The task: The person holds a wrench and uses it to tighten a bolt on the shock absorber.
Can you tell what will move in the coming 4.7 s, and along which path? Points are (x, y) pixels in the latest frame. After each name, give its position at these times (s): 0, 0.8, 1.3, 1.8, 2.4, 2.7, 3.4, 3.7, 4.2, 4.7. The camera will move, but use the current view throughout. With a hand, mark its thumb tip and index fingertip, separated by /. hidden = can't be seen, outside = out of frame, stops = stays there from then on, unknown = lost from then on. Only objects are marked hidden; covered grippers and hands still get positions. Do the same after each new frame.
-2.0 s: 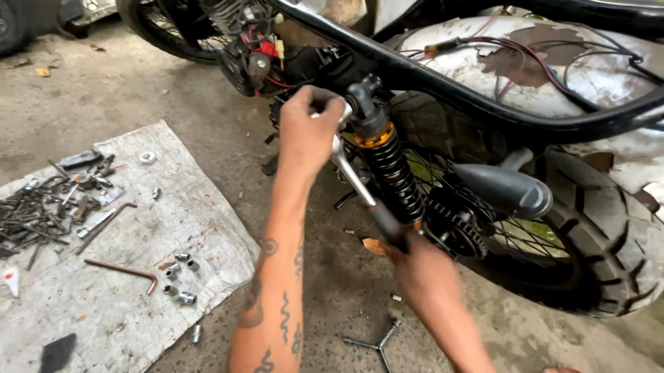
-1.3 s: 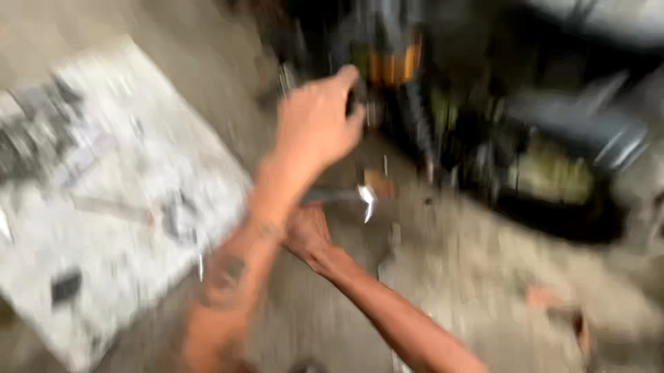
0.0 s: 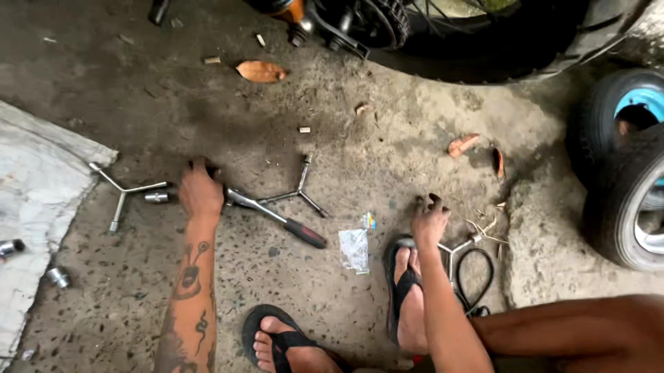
right hand: (421, 201)/(432, 199) (316, 196)/(315, 193) outside unknown

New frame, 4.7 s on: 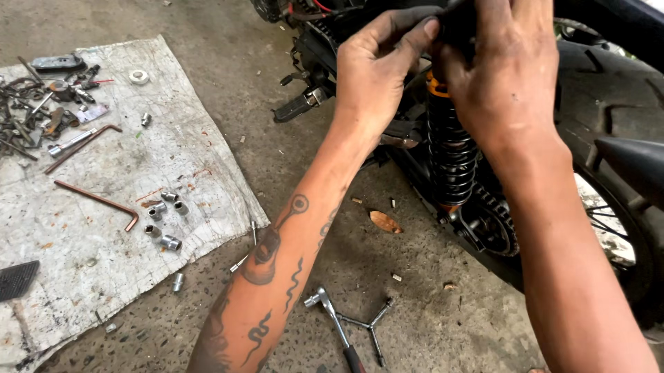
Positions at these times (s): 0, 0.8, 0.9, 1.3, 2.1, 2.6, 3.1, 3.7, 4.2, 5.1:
small dark metal nut: hidden hidden hidden hidden (433, 32) hidden hidden (437, 28) (440, 27) (446, 23)
left hand: (434, 23)/(438, 12) (430, 30)/(432, 15) (431, 29)/(432, 14) (430, 30)/(433, 11) (429, 34)/(432, 24) (428, 37)/(429, 19) (424, 34)/(424, 26) (431, 40)/(427, 22) (428, 39)/(424, 23) (448, 43)/(438, 17)
right hand: (446, 44)/(477, 3) (444, 38)/(472, 10) (442, 39)/(469, 12) (450, 44)/(458, 25) (447, 42)/(455, 18) (439, 40)/(425, 6) (442, 44)/(430, 13) (455, 44)/(457, 13) (444, 41)/(442, 13) (459, 42)/(467, 4)

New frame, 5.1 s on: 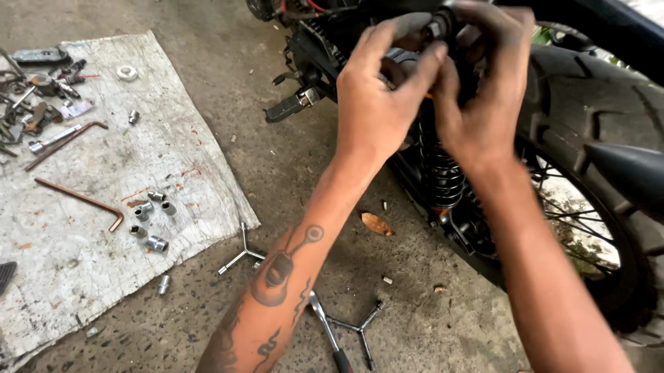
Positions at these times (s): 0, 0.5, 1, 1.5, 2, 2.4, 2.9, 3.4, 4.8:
small dark metal nut: (438, 27) (447, 28) (428, 32) (407, 84) (427, 69) (445, 72) (459, 55) (453, 54) (449, 40)
left hand: (440, 48)/(430, 21) (454, 32)/(431, 44) (423, 18)/(430, 64) (410, 46)/(424, 70) (439, 77)/(436, 50) (456, 80)/(454, 64) (478, 60)/(462, 54) (466, 63)/(454, 49) (453, 48)/(446, 15)
right hand: (451, 47)/(459, 9) (448, 107)/(494, 70) (435, 107)/(486, 67) (436, 112)/(485, 69) (467, 80)/(503, 41) (447, 47)/(468, 39) (464, 45)/(476, 42) (454, 50)/(450, 45) (452, 54)/(461, 48)

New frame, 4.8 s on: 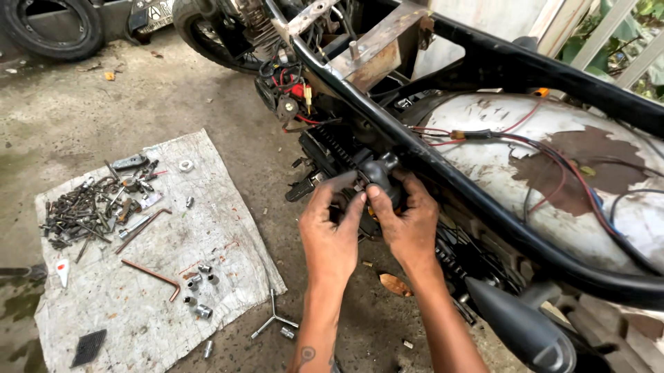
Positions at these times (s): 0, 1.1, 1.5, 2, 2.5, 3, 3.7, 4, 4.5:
left hand: (362, 191)/(353, 172) (356, 189)/(355, 187) (357, 189)/(352, 185) (355, 185)/(354, 188) (362, 187)/(354, 180) (360, 191)/(351, 179) (353, 183)/(360, 188) (365, 191)/(355, 184) (356, 178)/(369, 203)
right hand: (370, 187)/(386, 174) (370, 183)/(384, 173) (370, 184)/(386, 173) (368, 184)/(385, 173) (367, 182)/(384, 173) (370, 182)/(383, 174) (396, 181)/(386, 179) stops

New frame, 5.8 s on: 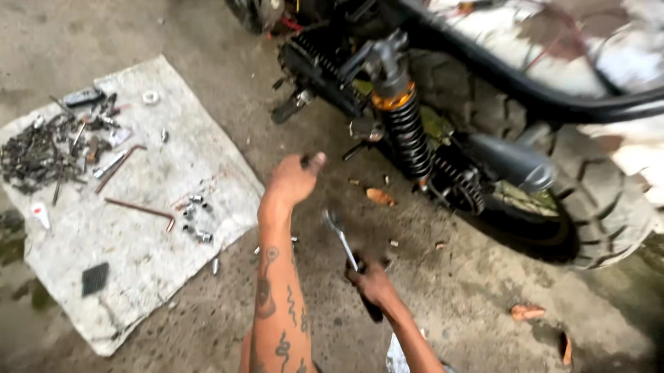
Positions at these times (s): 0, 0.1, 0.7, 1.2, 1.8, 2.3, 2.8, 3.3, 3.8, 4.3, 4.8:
ratchet wrench with black and red handle: (351, 259) (358, 229) (392, 161) (415, 123) (411, 145) (398, 162) (374, 153) (391, 150) (383, 157) (393, 164) (392, 163)
left hand: (318, 155)/(301, 158) (345, 142)/(317, 146) (336, 91)/(337, 84) (341, 70)/(346, 73) (319, 46)/(354, 69) (358, 80)/(355, 90) (352, 80)/(342, 82) (357, 80)/(345, 93) (361, 82)/(339, 95) (371, 80)/(347, 92) (371, 84)/(350, 85)
right hand: (347, 274)/(351, 263) (352, 244)/(357, 234) (396, 207)/(417, 172) (472, 177)/(494, 122) (452, 201)/(475, 169) (428, 218)/(455, 199) (388, 194)/(401, 193) (406, 200)/(431, 157) (402, 201)/(409, 194) (418, 217)/(425, 209) (423, 214)/(422, 206)

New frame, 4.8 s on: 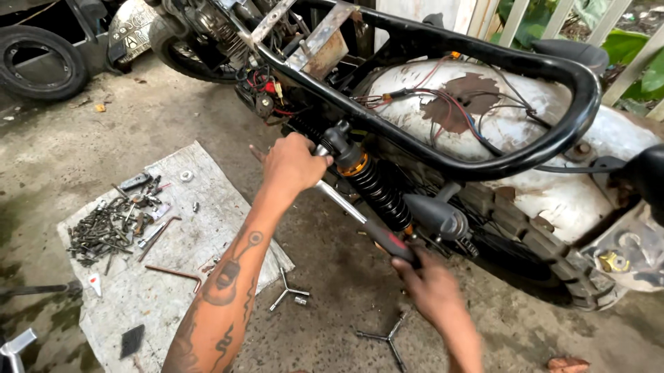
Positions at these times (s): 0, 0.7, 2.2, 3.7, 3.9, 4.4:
ratchet wrench with black and red handle: (361, 219) (353, 216) (362, 218) (351, 208) (351, 211) (353, 225)
left hand: (332, 158)/(318, 160) (333, 160)/(315, 159) (324, 153)/(311, 169) (333, 158)/(323, 155) (320, 157)/(312, 164) (324, 156)/(309, 170)
right hand: (397, 261)/(402, 253) (376, 262)/(387, 234) (401, 266)/(408, 270) (374, 224)/(366, 228) (386, 236)/(378, 236) (370, 250)/(368, 253)

